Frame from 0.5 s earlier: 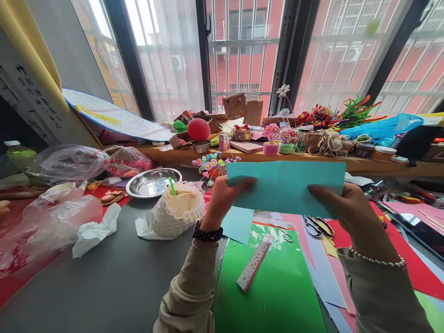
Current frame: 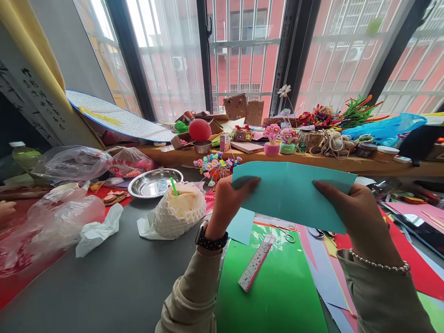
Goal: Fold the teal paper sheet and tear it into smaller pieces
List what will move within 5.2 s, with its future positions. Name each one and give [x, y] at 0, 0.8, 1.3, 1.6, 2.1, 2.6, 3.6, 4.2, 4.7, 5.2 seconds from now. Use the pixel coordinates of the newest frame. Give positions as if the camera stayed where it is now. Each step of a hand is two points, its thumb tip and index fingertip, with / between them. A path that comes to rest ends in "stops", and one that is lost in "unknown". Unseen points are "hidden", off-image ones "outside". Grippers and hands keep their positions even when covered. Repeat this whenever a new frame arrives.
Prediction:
teal paper sheet: [290, 192] [292, 192] [282, 208] [279, 216] [277, 222] [275, 224] [276, 230] [276, 228] stops
left hand: [259, 182]/[256, 184] [262, 182]/[261, 186] [257, 195]/[250, 173] [267, 211]/[264, 212] [268, 215]/[263, 219] [267, 225]/[265, 224] [271, 231]/[267, 228] [273, 228]/[269, 228] [272, 226]/[269, 226] [271, 225]/[267, 225]
right hand: [314, 183]/[316, 184] [321, 181]/[319, 181] [297, 196]/[303, 201] [295, 199]/[302, 204] [295, 199]/[299, 202] [293, 203]/[296, 206] [292, 202]/[293, 206] stops

